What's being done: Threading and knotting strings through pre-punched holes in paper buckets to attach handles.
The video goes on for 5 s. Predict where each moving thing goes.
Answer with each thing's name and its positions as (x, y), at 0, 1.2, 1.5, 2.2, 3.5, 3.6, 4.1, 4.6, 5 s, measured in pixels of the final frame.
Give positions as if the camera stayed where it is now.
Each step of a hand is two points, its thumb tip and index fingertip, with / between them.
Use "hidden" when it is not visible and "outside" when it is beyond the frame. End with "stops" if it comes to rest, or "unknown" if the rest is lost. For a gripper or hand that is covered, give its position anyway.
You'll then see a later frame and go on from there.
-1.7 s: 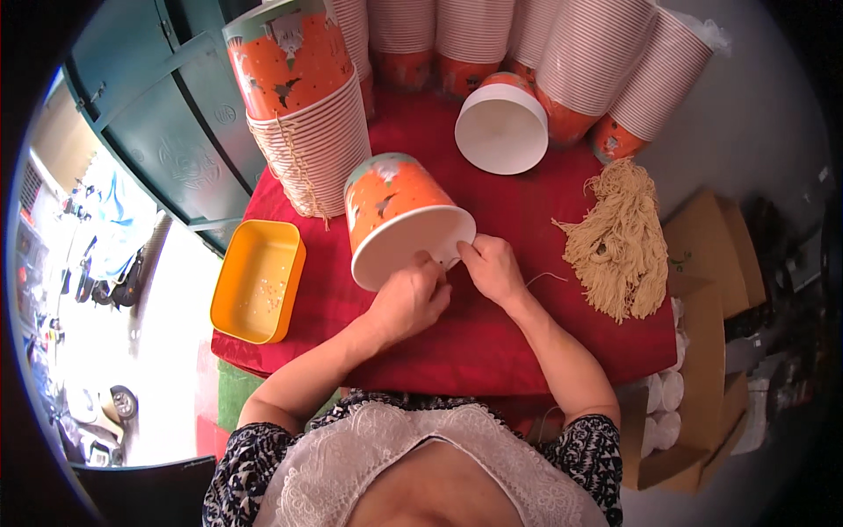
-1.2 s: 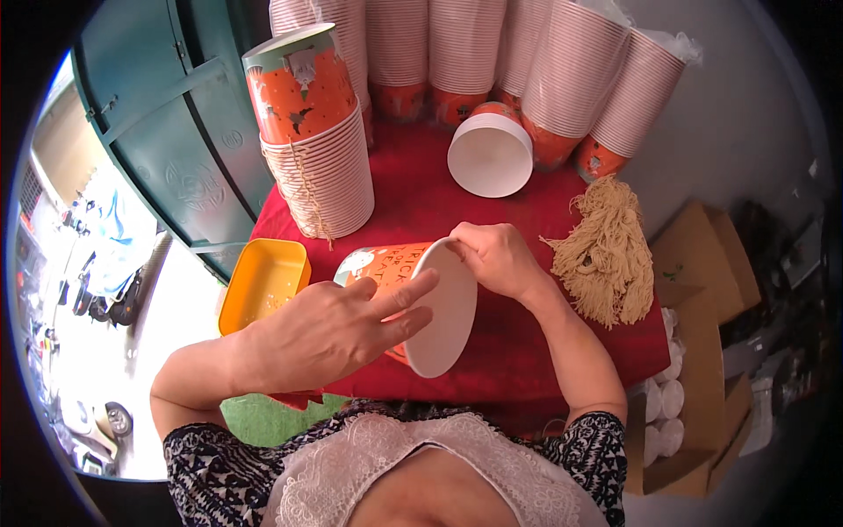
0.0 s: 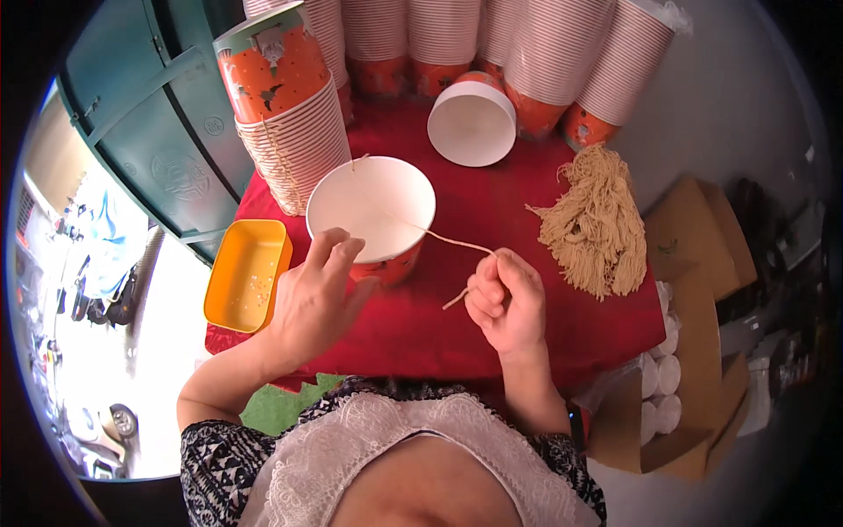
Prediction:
orange printed paper bucket: (373, 217) (373, 217) (373, 217) (373, 217) (374, 210) (375, 210) (375, 211) (374, 211) (360, 200)
beige handle string: (461, 242) (421, 266) (440, 243) (428, 240) (425, 236) (426, 236) (424, 234) (411, 227) (409, 216)
left hand: (368, 283)/(359, 247) (398, 301)/(394, 292) (361, 246)/(353, 239) (351, 238)/(340, 232) (386, 248)/(406, 243) (386, 252)/(407, 245) (388, 259)/(394, 258) (386, 254)/(383, 258) (391, 248)/(386, 243)
right hand: (506, 253)/(493, 276) (428, 299)/(432, 299) (450, 268)/(457, 266) (409, 283)/(417, 283) (406, 274)/(416, 275) (405, 274)/(414, 276) (399, 271)/(410, 276) (424, 225)/(433, 267) (425, 223)/(429, 243)

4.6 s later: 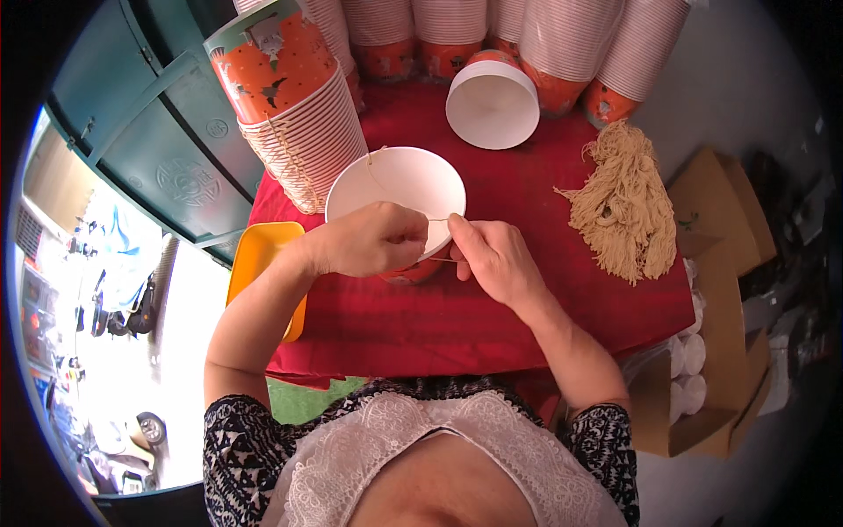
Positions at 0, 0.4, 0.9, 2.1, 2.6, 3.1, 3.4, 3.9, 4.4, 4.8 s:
orange printed paper bucket: (398, 207) (382, 196) (397, 202) (394, 211) (393, 210) (391, 210) (392, 211) (400, 203) stops
beige handle string: (439, 221) (435, 208) (407, 213) (403, 310) (401, 314) (394, 300) (395, 303) (417, 303) stops
left hand: (414, 252)/(411, 256) (419, 245)/(413, 240) (437, 247)/(434, 247) (441, 256)/(439, 249) (439, 254)/(437, 251) (438, 245)/(434, 247) (438, 254)/(435, 252) (436, 248)/(439, 238) (431, 248)/(428, 241) (433, 250)/(430, 242)
right hand: (453, 219)/(464, 261) (453, 215)/(457, 235) (453, 219)/(448, 232) (447, 254)/(447, 249) (449, 246)/(445, 236) (449, 251)/(450, 249) (453, 241)/(451, 237) (452, 244)/(447, 231) (453, 238)/(443, 226) (450, 247)/(447, 238)

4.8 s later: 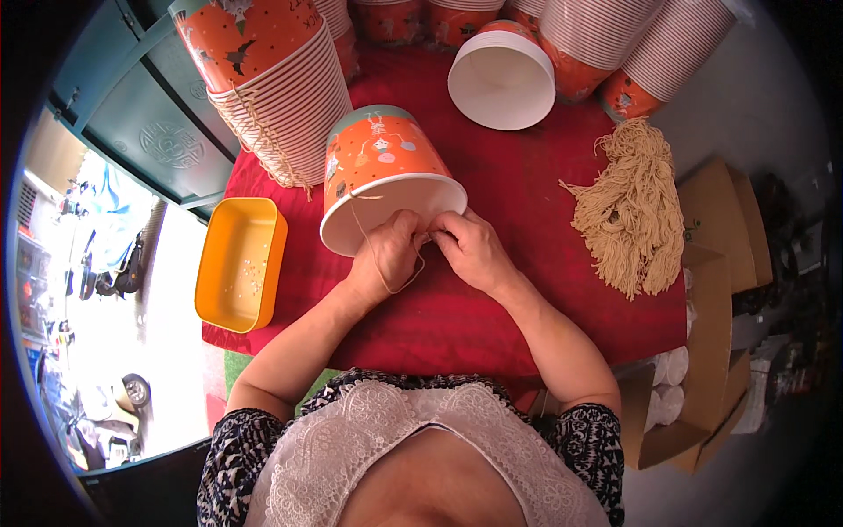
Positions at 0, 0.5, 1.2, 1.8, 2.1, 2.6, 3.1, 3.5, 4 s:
orange printed paper bucket: (387, 180) (374, 182) stops
beige handle string: (393, 290) (374, 283) (387, 286) (407, 280) (408, 280) (402, 269) (396, 270) (396, 271) (400, 277)
right hand: (437, 235)/(435, 225) (442, 252)/(438, 247) (442, 244)/(439, 239) (445, 231)/(445, 229) (436, 239)/(436, 230) (438, 237)/(436, 229) (427, 236)/(429, 227) stops

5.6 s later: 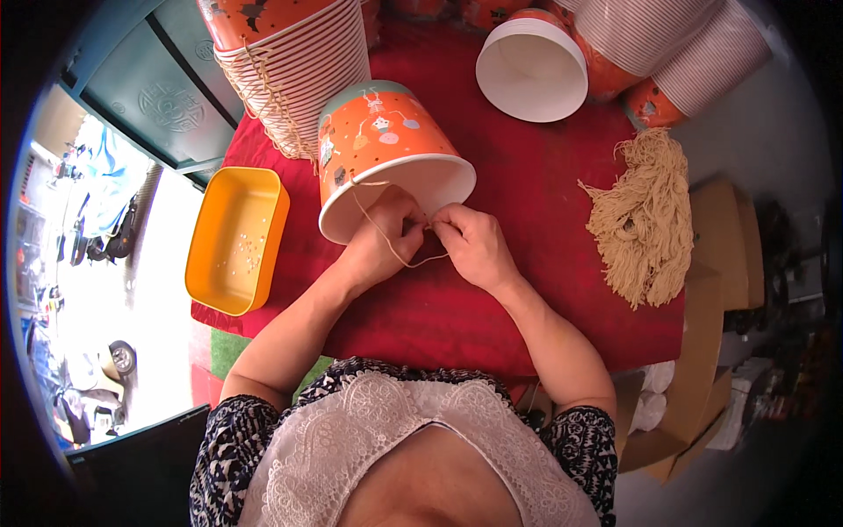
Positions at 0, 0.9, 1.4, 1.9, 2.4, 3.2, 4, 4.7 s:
orange printed paper bucket: (390, 161) (382, 162) (389, 159) (458, 82) (344, 100) (363, 127) (182, 159) hidden
beige handle string: (406, 263) (406, 258) (415, 257) (455, 210) (385, 244) (389, 273) (290, 317) (201, 41)
left hand: (417, 231)/(416, 224) (410, 223)/(406, 219) (414, 219)/(410, 214) (327, 276)/(346, 263) (210, 161)/(295, 106) (256, 213)/(295, 118) (104, 242)/(144, 180) unknown
right hand: (436, 223)/(434, 222) (451, 236)/(444, 232) (454, 205)/(471, 215) (525, 158)/(512, 182) (493, 147)/(490, 139) (453, 140)/(455, 127) (439, 216)/(439, 180) (466, 196)/(462, 201)

